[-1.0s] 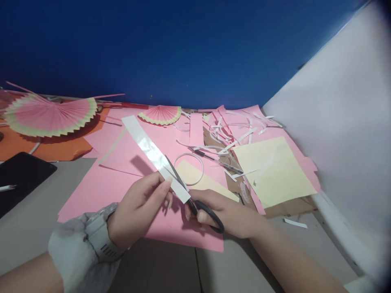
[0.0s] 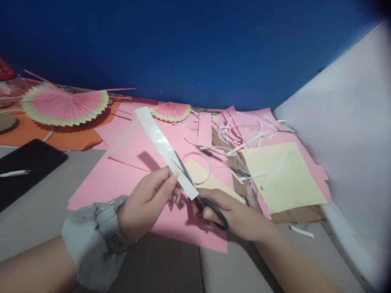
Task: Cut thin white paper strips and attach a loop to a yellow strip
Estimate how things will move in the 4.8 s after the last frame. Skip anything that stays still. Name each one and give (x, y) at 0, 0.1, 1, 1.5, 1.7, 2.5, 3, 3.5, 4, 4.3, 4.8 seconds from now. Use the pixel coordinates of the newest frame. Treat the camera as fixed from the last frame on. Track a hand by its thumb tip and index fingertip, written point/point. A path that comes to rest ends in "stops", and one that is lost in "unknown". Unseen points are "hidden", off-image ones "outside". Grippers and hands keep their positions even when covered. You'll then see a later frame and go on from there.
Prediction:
glossy white paper strip: (166, 152) (165, 153) (164, 152) (165, 152) (165, 154) (168, 157) (166, 158) stops
left hand: (179, 175)/(180, 195) (178, 175)/(179, 195) (178, 175)/(180, 196) (177, 175)/(178, 196) (174, 172)/(175, 192) (175, 172)/(175, 191) (174, 173)/(174, 192) (175, 173)/(173, 192) (176, 173)/(174, 192) (172, 170)/(174, 188) (173, 171)/(173, 188)

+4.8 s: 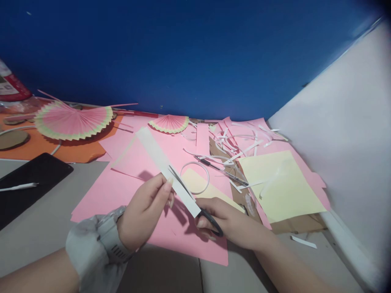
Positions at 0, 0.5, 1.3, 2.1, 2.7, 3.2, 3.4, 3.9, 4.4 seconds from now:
glossy white paper strip: (167, 170) (169, 170) (173, 174) (172, 175) stops

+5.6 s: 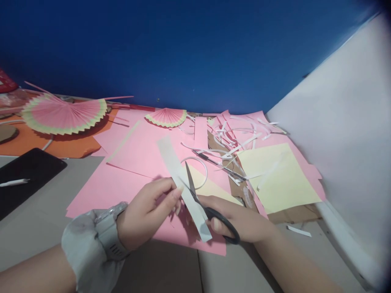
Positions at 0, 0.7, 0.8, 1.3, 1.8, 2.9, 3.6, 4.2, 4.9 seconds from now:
black-handled scissors: (203, 208) (201, 204) (202, 206) (200, 203) (199, 202) (198, 201) stops
right hand: (208, 223)/(189, 218) (206, 220)/(188, 215) (205, 219)/(188, 216) (202, 218)/(186, 216) (200, 215)/(185, 213) (196, 215)/(183, 208) (196, 215)/(189, 218) (194, 214)/(198, 220) (193, 214)/(194, 220)

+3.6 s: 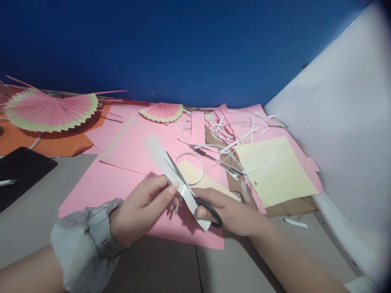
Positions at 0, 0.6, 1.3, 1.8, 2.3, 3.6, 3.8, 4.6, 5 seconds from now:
glossy white paper strip: (179, 181) (179, 181) (179, 181) (177, 182) (182, 190) (187, 196) (187, 196) (185, 194) (185, 193)
left hand: (179, 184)/(178, 202) (177, 183)/(177, 203) (177, 183)/(176, 204) (167, 173)/(167, 194) (171, 176)/(169, 198) (175, 181)/(172, 204) stops
right hand: (193, 212)/(186, 215) (191, 211)/(196, 217) (189, 211)/(191, 216) (189, 214)/(195, 218) (193, 215)/(190, 217) (199, 215)/(181, 207) (198, 214)/(181, 208) (193, 215)/(180, 208) (193, 215)/(185, 214)

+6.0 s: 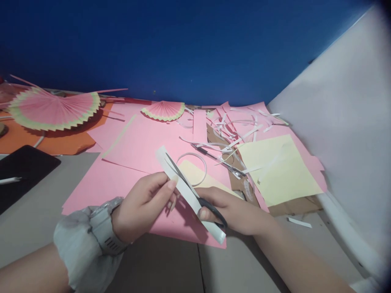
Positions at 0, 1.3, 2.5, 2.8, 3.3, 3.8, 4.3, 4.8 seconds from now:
left hand: (178, 180)/(173, 203) (171, 172)/(171, 194) (172, 174)/(171, 197) (173, 175)/(171, 197) (173, 176)/(171, 198) (173, 176)/(171, 197) (176, 177)/(174, 198) (176, 177)/(173, 198)
right hand: (194, 214)/(189, 214) (192, 211)/(183, 210) (194, 212)/(182, 207) (194, 214)/(185, 210) (195, 212)/(178, 202) (192, 211)/(180, 208) (192, 210)/(187, 210) (191, 209)/(189, 210)

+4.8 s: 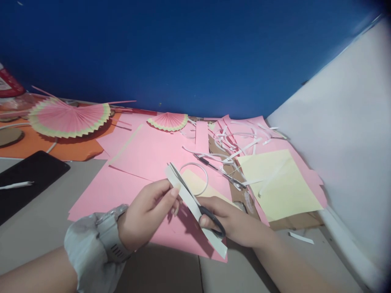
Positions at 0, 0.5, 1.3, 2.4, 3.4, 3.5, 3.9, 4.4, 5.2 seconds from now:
glossy white paper strip: (194, 208) (197, 211) (201, 217) (199, 218) (200, 217) (200, 218) (201, 219) stops
right hand: (194, 218)/(191, 220) (196, 220)/(183, 213) (197, 220)/(183, 209) (197, 222)/(183, 214) stops

